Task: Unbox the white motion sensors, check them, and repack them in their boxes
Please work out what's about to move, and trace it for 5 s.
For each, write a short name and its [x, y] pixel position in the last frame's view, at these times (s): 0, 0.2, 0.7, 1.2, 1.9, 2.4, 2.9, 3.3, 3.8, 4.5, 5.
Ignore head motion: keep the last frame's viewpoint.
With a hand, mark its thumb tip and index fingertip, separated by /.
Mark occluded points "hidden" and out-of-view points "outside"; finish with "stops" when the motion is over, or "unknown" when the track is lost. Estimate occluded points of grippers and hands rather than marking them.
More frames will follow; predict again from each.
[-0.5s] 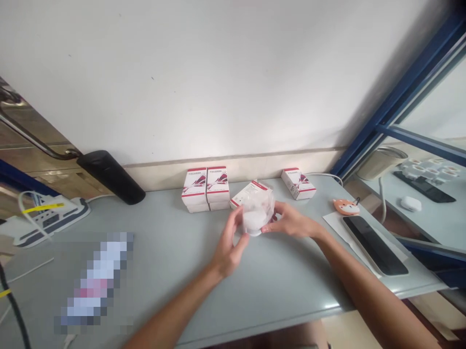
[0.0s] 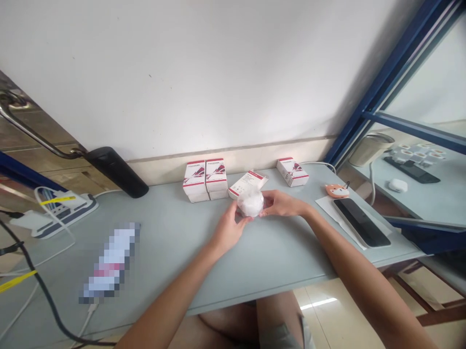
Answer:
white motion sensor: [251, 205] [258, 211] [254, 206] [246, 205] [241, 204] [243, 204] [232, 196] [239, 200] [237, 199] [249, 200] [242, 203]
clear plastic bag: [250, 200] [258, 209] [254, 203] [246, 202] [241, 201] [242, 201] [232, 196] [239, 199] [239, 198] [249, 198] [242, 201]
left hand: [251, 216]/[247, 206] [253, 222]/[251, 206] [254, 220]/[249, 206] [247, 217]/[243, 207] [246, 212]/[241, 201] [249, 215]/[245, 204] [239, 200]/[235, 192] [243, 204]/[242, 198] [236, 202]/[228, 191] [246, 211]/[240, 194] [230, 195]/[236, 200]
right hand: [258, 217]/[253, 206] [260, 222]/[251, 208] [257, 220]/[254, 212] [246, 219]/[253, 212] [242, 222]/[245, 217] [247, 216]/[248, 214] [250, 200]/[248, 198] [260, 187]/[260, 191] [263, 182]/[254, 183] [263, 185]/[268, 191] [259, 188]/[261, 195]

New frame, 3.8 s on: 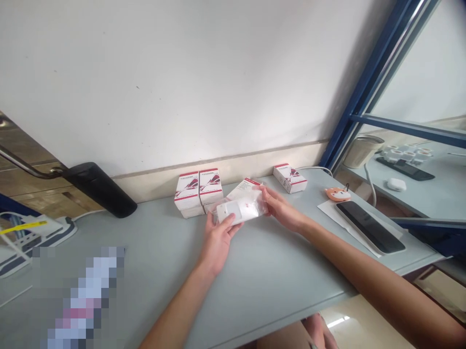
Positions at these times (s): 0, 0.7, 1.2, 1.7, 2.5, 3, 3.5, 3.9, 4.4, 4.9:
white motion sensor: [234, 211] [248, 211] [240, 215] [239, 207] [243, 220] [273, 178] [270, 182] hidden hidden hidden
clear plastic bag: [237, 209] [248, 209] [241, 213] [239, 206] [243, 219] [272, 177] [270, 181] hidden hidden hidden
red and white sensor box: [246, 190] [246, 190] [246, 190] [246, 190] [246, 190] [248, 190] [253, 199] [247, 199] [244, 199] [247, 207]
left hand: [234, 214]/[224, 203] [245, 224]/[237, 205] [227, 207]/[234, 213] [227, 214]/[233, 206] [251, 199]/[244, 203] [253, 198]/[251, 181] [241, 212]/[261, 197] [240, 216]/[254, 199] [246, 211]/[243, 195] [257, 219]/[238, 198]
right hand: [261, 190]/[252, 193] [262, 193]/[268, 199] [257, 197]/[260, 205] [257, 195]/[259, 206] [247, 234]/[236, 210] [265, 183]/[284, 159] [265, 186]/[273, 177] [260, 198]/[257, 182] [257, 198]/[262, 182] [265, 208]/[266, 197]

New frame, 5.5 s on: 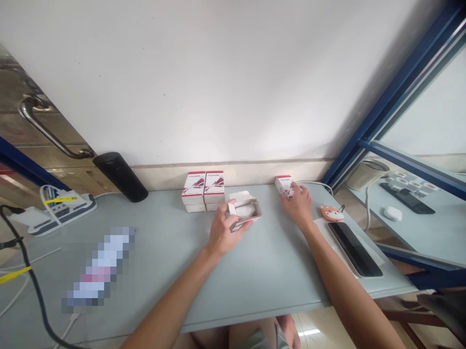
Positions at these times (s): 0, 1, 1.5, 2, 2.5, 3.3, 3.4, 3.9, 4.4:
left hand: [248, 221]/[236, 226] [250, 220]/[245, 205] [248, 219]/[239, 205] stops
right hand: [282, 193]/[292, 184] [262, 207]/[267, 194] [257, 212]/[255, 209] [256, 213]/[253, 210] [255, 214]/[253, 211] [254, 214]/[253, 211] [254, 214]/[253, 211] [253, 214]/[253, 211] [254, 213]/[253, 203]

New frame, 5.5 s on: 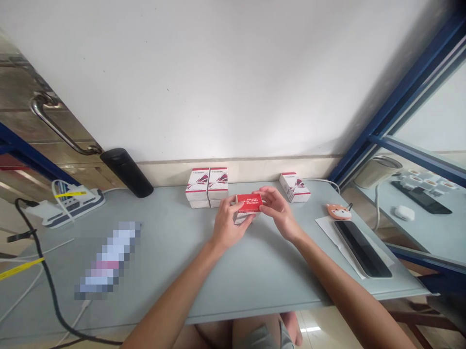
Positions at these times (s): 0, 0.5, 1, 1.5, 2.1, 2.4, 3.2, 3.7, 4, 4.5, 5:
red and white sensor box: [248, 207] [247, 202] [260, 196] [261, 192] [252, 197] [239, 184] [193, 176] stops
red and white sensor box: [294, 187] [294, 187] [294, 187] [294, 187] [294, 187] [294, 187] [294, 187] [291, 186] [290, 185] [279, 184] [244, 204]
left hand: [251, 215]/[243, 204] [250, 215]/[240, 193] [254, 226]/[248, 195] [249, 220]/[246, 197] [248, 216]/[240, 194] [229, 198]/[220, 194] [196, 190]/[181, 181] [197, 187]/[182, 178] [198, 187]/[182, 177] [198, 199]/[194, 192] unknown
right hand: [262, 206]/[262, 193] [259, 203]/[259, 195] [263, 198]/[271, 198] [265, 203]/[272, 183] [257, 209]/[256, 195] [264, 198]/[260, 191] [278, 192]/[273, 190] [295, 186]/[300, 180] [287, 194]/[299, 183] [282, 187]/[285, 185] [257, 212]/[250, 200]

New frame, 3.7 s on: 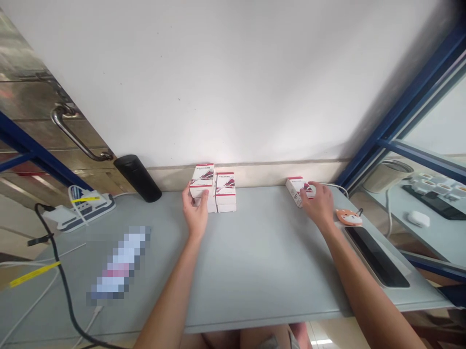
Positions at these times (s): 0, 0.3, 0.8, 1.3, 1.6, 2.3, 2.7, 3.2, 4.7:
red and white sensor box: [299, 190] [297, 189] [287, 188] [253, 209] [263, 212] [265, 216] [261, 214] [257, 215] [253, 211]
small white mounting bracket: hidden hidden hidden hidden hidden hidden hidden [257, 216] [280, 205]
left hand: [206, 191]/[191, 182] [207, 192]/[191, 182] [208, 204]/[204, 197] unknown
right hand: [303, 191]/[308, 184] [295, 199]/[306, 187] [290, 192]/[293, 189] [266, 217]/[259, 205] [271, 212]/[271, 201] [276, 201]/[273, 200] [280, 215]/[268, 211] [279, 216]/[278, 214] [282, 202]/[280, 198]

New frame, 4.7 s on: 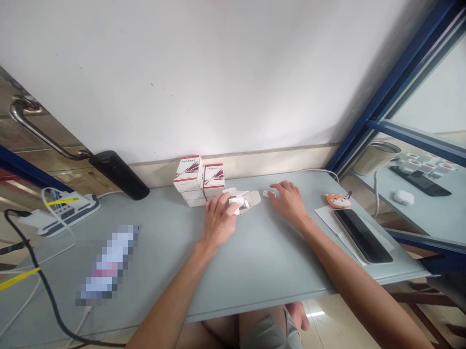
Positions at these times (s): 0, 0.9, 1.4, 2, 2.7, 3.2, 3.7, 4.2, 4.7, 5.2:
red and white sensor box: [240, 202] [236, 201] [235, 200] [233, 202] [242, 203] [248, 196] [247, 189] [242, 187] stops
white motion sensor: hidden hidden hidden hidden hidden [277, 181] [283, 177] [254, 196] [249, 205] [247, 210]
clear plastic bag: hidden hidden hidden hidden hidden [280, 180] [284, 177] [258, 193] [260, 192] [235, 181]
left hand: [228, 209]/[238, 206] [231, 208]/[238, 203] [230, 207]/[236, 201] [231, 209]/[240, 206] [244, 213]/[248, 202] [242, 209]/[237, 195] [239, 206]/[238, 195] [248, 206]/[247, 200] [238, 204]/[248, 201] [241, 210]/[245, 201]
right hand: [271, 191]/[270, 187] [253, 206]/[247, 205] [281, 188]/[277, 186] [254, 202]/[249, 199] [255, 198]/[254, 198] [295, 171]/[294, 172] [307, 166]/[309, 173] [272, 183]/[266, 183] [279, 185]/[277, 188] [241, 167]/[241, 170]

